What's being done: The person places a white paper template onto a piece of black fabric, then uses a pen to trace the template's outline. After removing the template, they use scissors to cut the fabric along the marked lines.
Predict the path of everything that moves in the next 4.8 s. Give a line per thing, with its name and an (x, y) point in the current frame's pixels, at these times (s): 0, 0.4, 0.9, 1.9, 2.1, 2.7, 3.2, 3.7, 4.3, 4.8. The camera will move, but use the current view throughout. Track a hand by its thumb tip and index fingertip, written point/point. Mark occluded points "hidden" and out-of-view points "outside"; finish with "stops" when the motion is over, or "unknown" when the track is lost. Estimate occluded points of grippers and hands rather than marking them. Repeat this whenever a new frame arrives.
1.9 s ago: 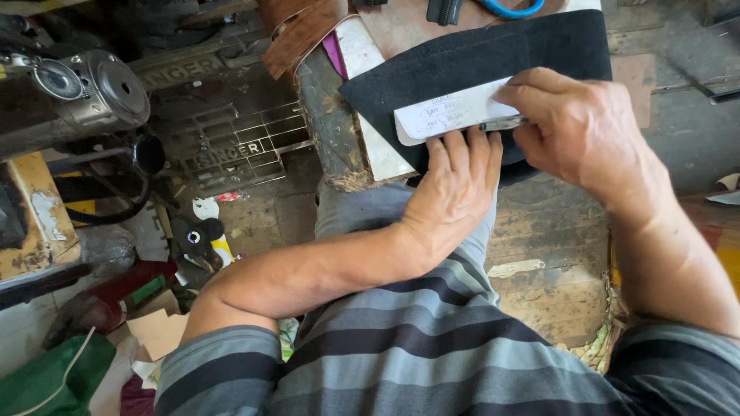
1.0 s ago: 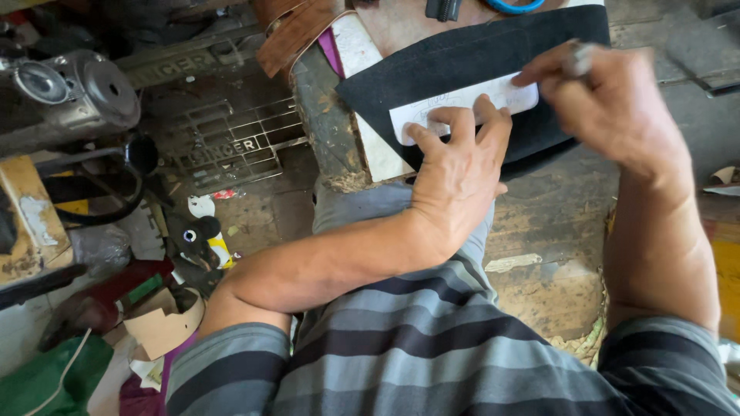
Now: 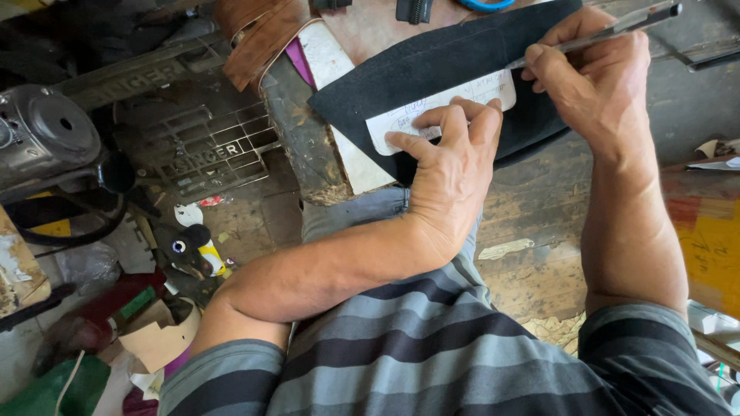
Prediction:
white paper template: (441, 109) (441, 108) (440, 109) (416, 117) (415, 116) (415, 116) (435, 112) (451, 107) (462, 103) (474, 97)
silver pen: (595, 38) (602, 30) (601, 33) (424, 82) (412, 88) (415, 78) (518, 32) (618, 102) (522, 165) (499, 157)
left hand: (480, 123)/(471, 100) (482, 122)/(472, 95) (484, 121)/(468, 97) (458, 161)/(464, 124) (455, 160)/(460, 121) (455, 161)/(460, 124) (453, 156)/(457, 109) (452, 127)/(473, 96) (459, 113)/(469, 84) (461, 119)/(483, 90)
right hand: (538, 49)/(543, 58) (543, 44)/(548, 57) (542, 47)/(547, 58) (373, 108)/(381, 105) (363, 111)/(371, 109) (365, 111)/(373, 108) (431, 65)/(428, 58) (565, 85)/(572, 74) (501, 147)/(505, 137) (480, 145)/(485, 133)

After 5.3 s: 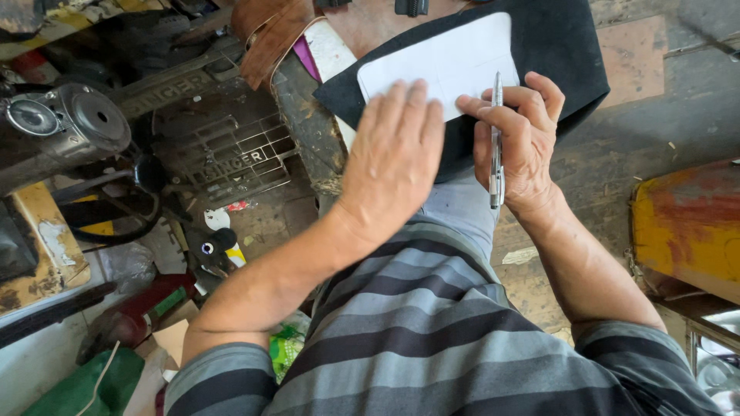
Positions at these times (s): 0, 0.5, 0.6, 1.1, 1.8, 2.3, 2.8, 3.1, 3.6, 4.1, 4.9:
white paper template: (437, 67) (438, 75) (434, 75) (399, 85) (402, 81) (403, 87) (402, 85) (403, 84) (405, 83) (409, 82) (411, 82)
silver pen: (496, 141) (545, 67) (536, 63) (474, 104) (457, 110) (479, 11) (455, 9) (457, 11) (458, 8) (518, 73) (511, 97)
left hand: (432, 133)/(440, 100) (406, 116)/(413, 108) (403, 116)/(410, 109) (396, 116)/(396, 115) (418, 101)/(415, 97) (409, 103)/(412, 106) (412, 103)/(416, 97) (410, 101)/(416, 97) (411, 101)/(418, 97) (416, 99)/(420, 96) (437, 101)/(420, 99)
right hand: (484, 120)/(476, 104) (517, 52)/(536, 24) (510, 52)/(532, 18) (445, 98)/(444, 88) (444, 97)/(444, 90) (458, 12)/(454, 40) (434, 10)/(444, 47) (440, 7)/(447, 47) (438, 7)/(448, 46) (470, 81)/(476, 88) (464, 100)/(468, 99)

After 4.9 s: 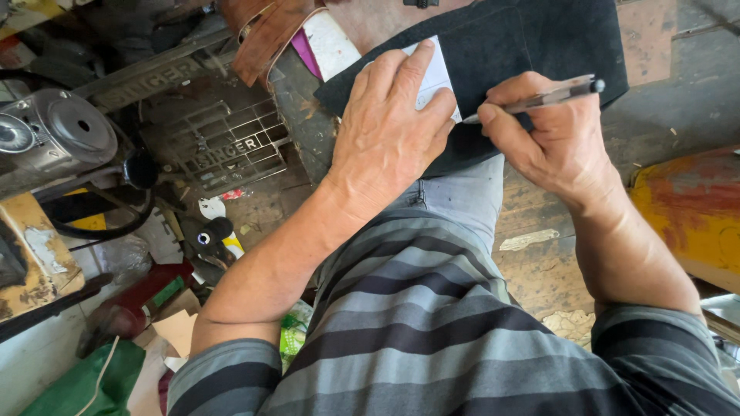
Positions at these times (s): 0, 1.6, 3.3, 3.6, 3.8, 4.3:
white paper template: (425, 83) (409, 66) outside stops
silver pen: (534, 102) (492, 13) hidden hidden hidden hidden
left hand: (452, 103)/(434, 102) (419, 130)/(414, 90) (409, 96)/(376, 56) (399, 97)/(384, 40) (407, 98)/(378, 44) (406, 101)/(385, 48)
right hand: (482, 104)/(486, 102) (436, 70)/(447, 37) unknown

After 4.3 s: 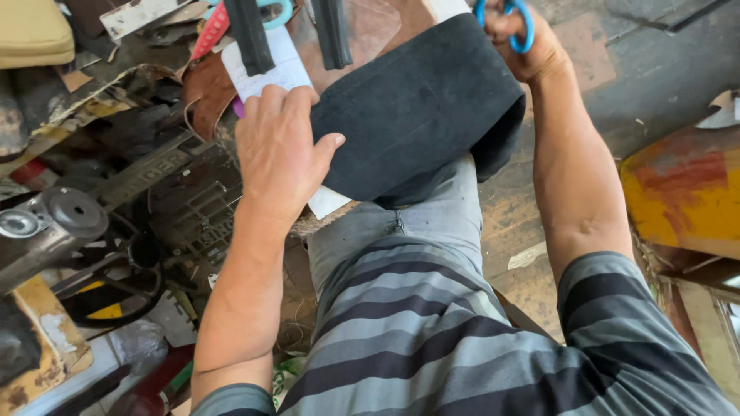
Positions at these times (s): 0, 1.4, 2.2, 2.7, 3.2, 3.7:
black fabric piece: (416, 110) (418, 102) (421, 125) (417, 131) (416, 134) (432, 117)
bright blue scissors: (503, 18) (512, 34) (420, 268) (399, 224) (397, 224) (403, 240)
left hand: (339, 138)/(310, 101) (365, 147)/(362, 136) (356, 156)/(367, 142) (357, 158)/(369, 140) (357, 159)/(367, 140) (359, 157)/(366, 133)
right hand: (500, 33)/(473, 20) (518, 24)/(520, 37) (427, 313)/(419, 302) (392, 249)/(380, 237) (382, 247)/(377, 235) (391, 264)/(385, 241)

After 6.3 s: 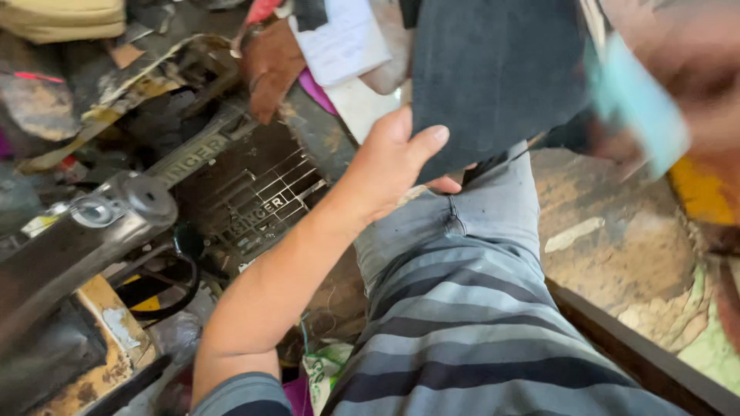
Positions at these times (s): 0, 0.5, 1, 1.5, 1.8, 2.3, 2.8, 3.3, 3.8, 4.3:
black fabric piece: (497, 75) (524, 101) (516, 100) (518, 97) (521, 96) (521, 95) (519, 90) (528, 83) (527, 81) (524, 76)
pale turquoise scissors: (619, 75) (553, 244) (501, 199) (498, 200) (497, 202) (494, 205) (493, 205) (496, 194) (497, 196) (500, 184)
left hand: (444, 129)/(456, 116) (455, 127)/(468, 110) (457, 127)/(466, 108) (457, 127)/(463, 111) (458, 128)/(462, 115) (459, 128)/(462, 113) (462, 143)/(458, 112) stops
right hand: (588, 167)/(588, 114) (561, 297)/(518, 279) (492, 231)/(461, 212) (483, 228)/(461, 214) (479, 229)/(462, 223) (471, 235)/(463, 229) (470, 235)/(464, 233) (474, 221)/(466, 222) (470, 223)/(469, 225) (474, 210)/(472, 215)

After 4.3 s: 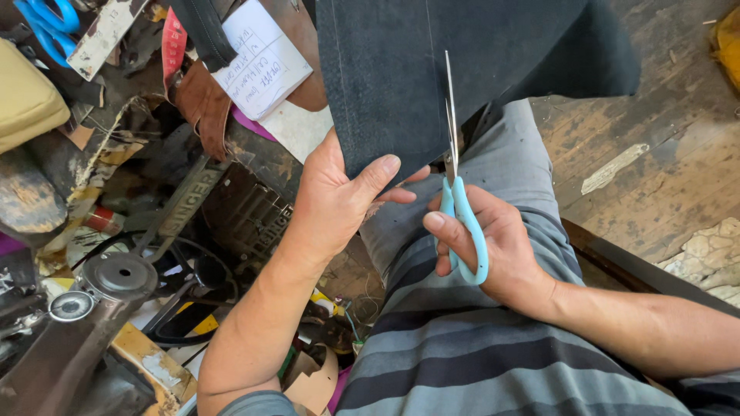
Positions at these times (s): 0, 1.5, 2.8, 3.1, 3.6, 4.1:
black fabric piece: (443, 64) (444, 46) (446, 31) (453, 29) (452, 19) (454, 10)
pale turquoise scissors: (454, 181) (458, 133) (464, 120) (472, 109) (471, 101) (475, 81)
left hand: (398, 157)/(390, 118) (395, 156)/(385, 115) (401, 167)/(399, 149) (410, 174)/(409, 152) stops
right hand: (428, 218)/(434, 219) (430, 167)/(427, 176) (436, 159)/(459, 173) (445, 151)/(464, 164) (447, 141)/(472, 154) (454, 120)/(474, 139)

